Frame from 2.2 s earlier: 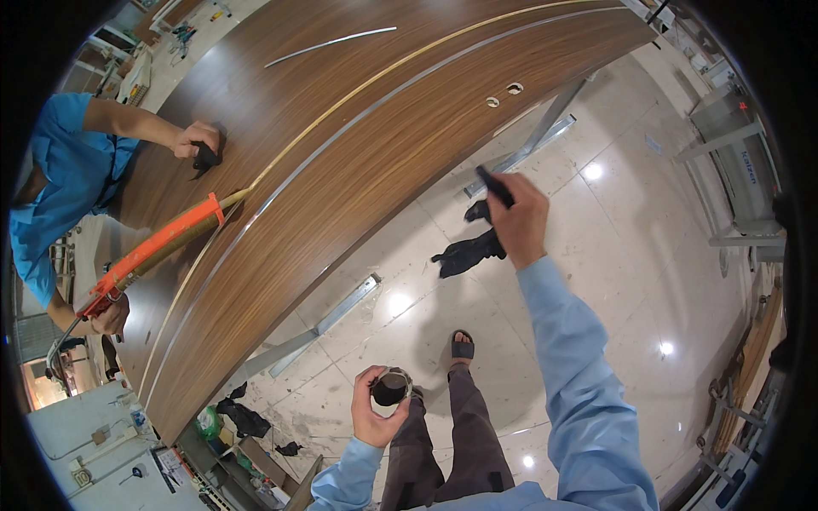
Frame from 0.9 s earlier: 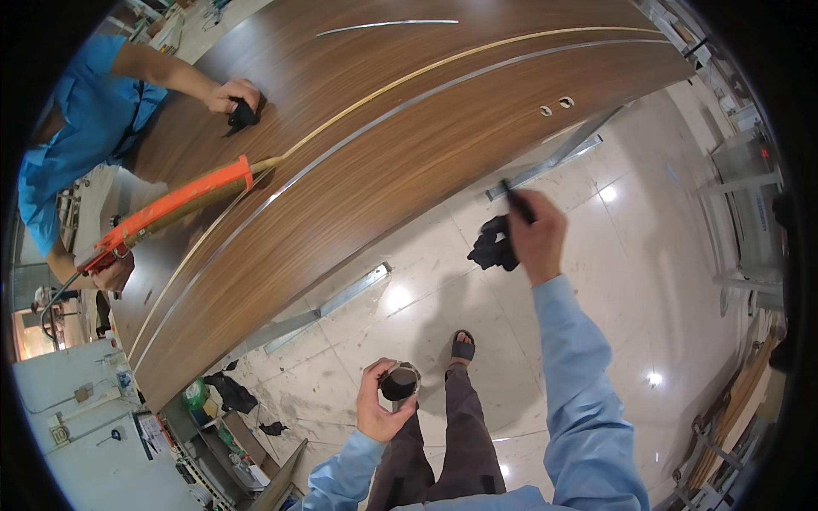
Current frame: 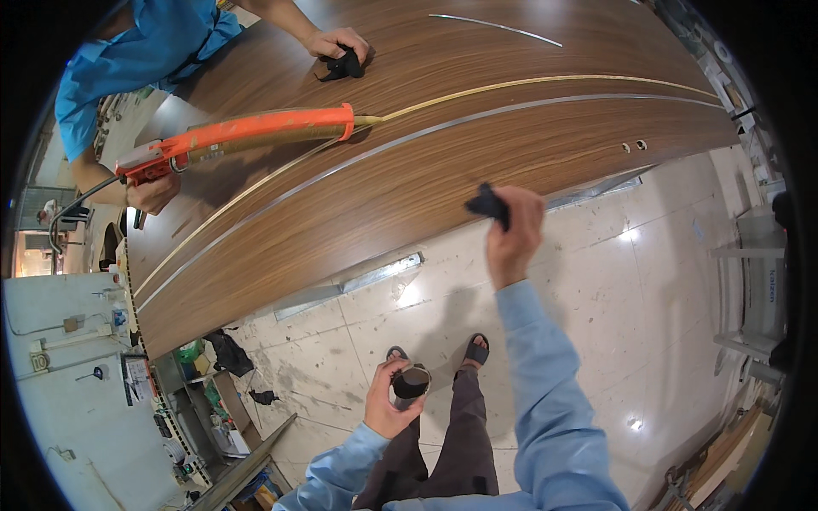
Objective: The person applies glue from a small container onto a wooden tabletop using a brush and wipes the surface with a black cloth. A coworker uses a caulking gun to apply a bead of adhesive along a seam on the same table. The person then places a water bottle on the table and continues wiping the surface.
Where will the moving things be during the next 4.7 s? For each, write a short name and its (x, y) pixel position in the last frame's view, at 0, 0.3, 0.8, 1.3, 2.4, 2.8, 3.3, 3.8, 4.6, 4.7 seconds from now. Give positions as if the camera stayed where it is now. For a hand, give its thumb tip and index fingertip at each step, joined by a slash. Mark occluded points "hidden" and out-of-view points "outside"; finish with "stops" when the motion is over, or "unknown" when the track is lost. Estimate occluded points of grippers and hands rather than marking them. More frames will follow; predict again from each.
small container of dark glue: (410, 385) (415, 386) (513, 376) (585, 303) (613, 270) (636, 238) (638, 236) (639, 231) stops
small thin brush: (486, 202) (421, 304) (615, 343) (656, 194) (669, 201) (662, 232) stops
black cloth: (488, 206) (427, 305) (586, 374) (653, 219) (675, 215) (668, 238) (670, 241) (671, 234) (668, 225) (667, 227)
left hand: (420, 396)/(404, 363) (424, 402)/(412, 367) (514, 390)/(522, 353) (588, 319)/(590, 278) (617, 285)/(609, 247) (634, 258)/(634, 216) (637, 254)/(636, 216) (638, 249)/(637, 212) (637, 243)/(634, 207) (637, 242)/(634, 207)
right hand: (500, 211)/(496, 191) (445, 312)/(436, 290) (614, 352)/(617, 351) (659, 209)/(662, 203) (681, 221)/(682, 205) (672, 247)/(675, 236) (674, 247)/(677, 234) (681, 243)/(680, 231) stops

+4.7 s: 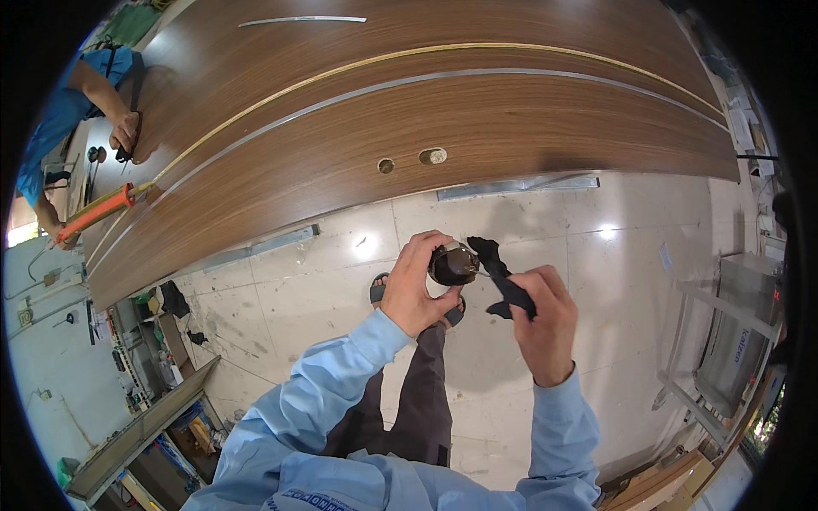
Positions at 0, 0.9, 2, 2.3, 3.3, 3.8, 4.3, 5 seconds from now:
small container of dark glue: (452, 264) (415, 276) (415, 290) (413, 290) (416, 291) (419, 293) (416, 294) (404, 293)
small thin brush: (496, 280) (520, 230) (539, 197) (555, 193) (606, 194) (561, 199) hidden hidden
black cloth: (501, 280) (500, 278) (514, 242) (523, 239) (554, 238) (535, 232) (468, 245) (477, 242)
left hand: (454, 285)/(449, 241) (423, 294)/(411, 252) (423, 309)/(414, 266) (420, 309)/(413, 268) (421, 310)/(417, 269) (426, 312)/(420, 268) (424, 314)/(417, 269) (413, 310)/(404, 268)
right hand: (516, 308)/(517, 286) (525, 243)/(527, 241) (541, 210)/(543, 211) (556, 208)/(560, 208) (599, 204)/(597, 202) (552, 211)/(557, 206) (495, 225)/(502, 214) (491, 224)/(498, 218)

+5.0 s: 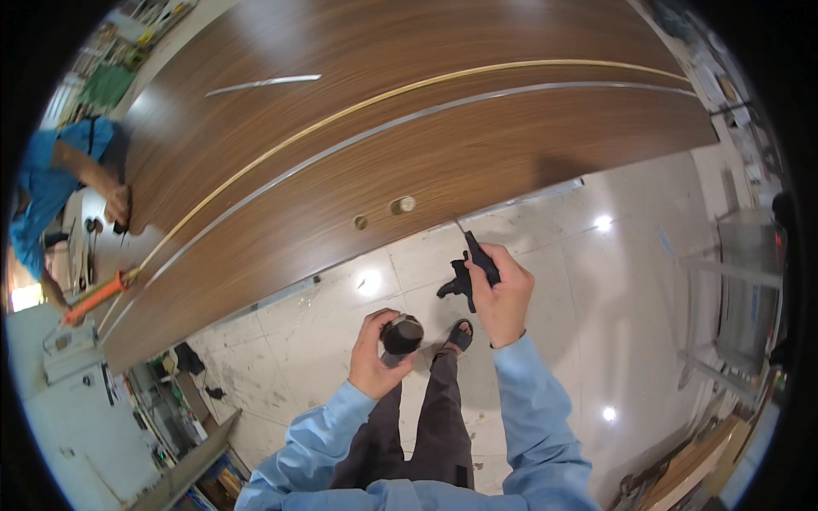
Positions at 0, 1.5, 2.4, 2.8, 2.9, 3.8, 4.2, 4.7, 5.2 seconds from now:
small container of dark glue: (400, 337) (496, 309) (570, 271) (595, 272) (599, 272) (613, 275) (611, 281) (558, 320) (509, 349)
small thin brush: hidden (597, 191) (631, 188) (652, 173) (661, 174) (668, 170) (698, 125) (580, 151) (386, 243)
black cloth: (461, 278) (588, 225) (627, 209) (643, 202) (650, 204) (660, 196) (663, 181) (585, 151) (407, 235)
left hand: (412, 352)/(396, 314) (497, 329)/(499, 285) (573, 291)/(572, 249) (598, 290)/(598, 248) (601, 290)/(602, 248) (615, 291)/(614, 251) (613, 299)/(610, 258) (563, 336)/(551, 296) (519, 361)/(504, 323)
right hand: (472, 259)/(478, 251) (598, 204)/(599, 197) (632, 204)/(634, 193) (656, 186)/(654, 182) (661, 186)/(661, 182) (667, 181)/(667, 176) (695, 131)/(694, 132) (589, 170)/(591, 149) (418, 247)/(408, 233)

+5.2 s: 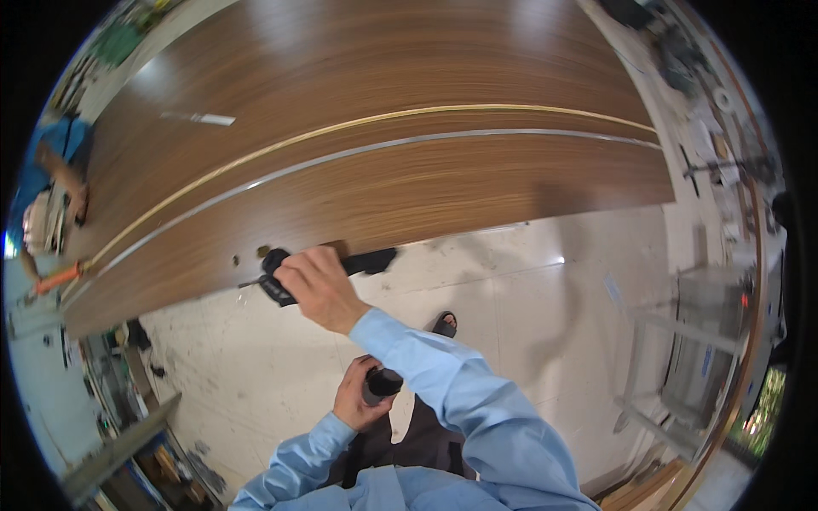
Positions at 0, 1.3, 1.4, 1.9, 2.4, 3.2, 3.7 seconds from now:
small container of dark glue: (381, 385) (613, 284) (625, 275) (648, 256) stops
small thin brush: (262, 280) (668, 196) (671, 201) (662, 205) (657, 200) (659, 206) (660, 210)
black cloth: (281, 275) (655, 205) (655, 207) (668, 213) (658, 197) (663, 210) (664, 213)
left hand: (391, 397)/(379, 361) (612, 297)/(618, 266) (624, 289)/(628, 258) (650, 270)/(646, 240) (656, 266)/(650, 240) stops
right hand: (292, 285)/(280, 274) (664, 207)/(669, 200) (669, 209)/(671, 205) (672, 215)/(669, 201) (667, 208)/(665, 196) (669, 213)/(666, 202) (668, 214)/(665, 205)

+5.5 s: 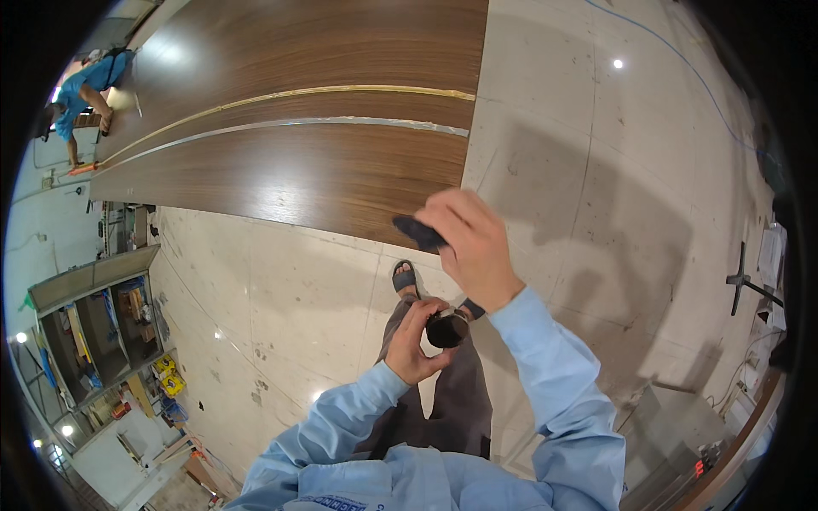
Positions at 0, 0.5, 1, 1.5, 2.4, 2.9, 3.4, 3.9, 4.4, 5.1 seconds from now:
small thin brush: (409, 226) (480, 245) (478, 239) (480, 244) (472, 260) (474, 227) (473, 271) (478, 241) (478, 236) (470, 246)
black cloth: (421, 233) (475, 263) (493, 248) (486, 260) (480, 265) (477, 254) (483, 260) stops
right hand: (442, 238)/(431, 216) (499, 259)/(497, 246) (506, 267)/(495, 246) (507, 266)/(495, 244) (500, 265)/(488, 250) (495, 248)/(482, 228) (503, 276)/(489, 259) (499, 256)/(492, 244) (500, 251)/(492, 239) (495, 262)/(484, 250)

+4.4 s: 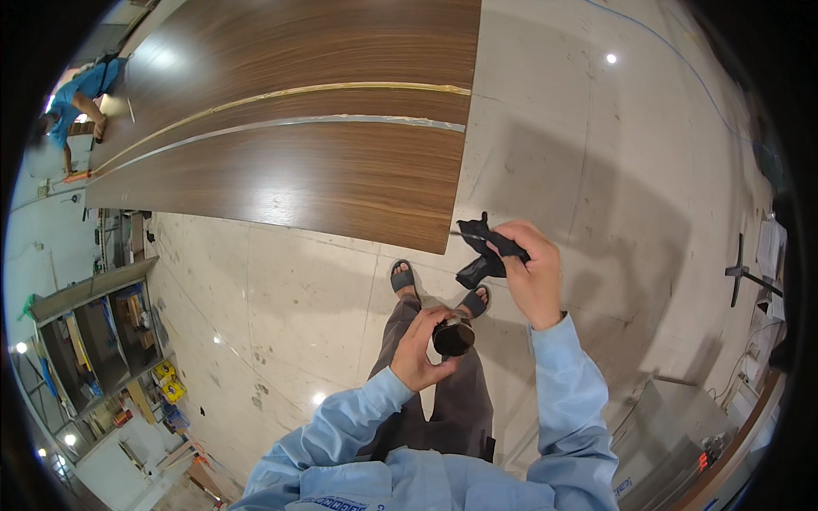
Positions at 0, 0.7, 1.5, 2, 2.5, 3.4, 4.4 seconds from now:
small thin brush: (479, 235) (472, 245) (476, 247) (478, 210) (474, 213) (486, 150) (476, 201)
black cloth: (484, 253) (485, 259) (484, 262) (480, 246) (486, 233) (499, 197) (494, 243)
right hand: (502, 250)/(494, 238) (498, 261)/(486, 249) (492, 251)/(488, 240) (498, 239)/(494, 225) (498, 221)/(488, 206) (513, 178)/(505, 164) (505, 228)/(493, 210)

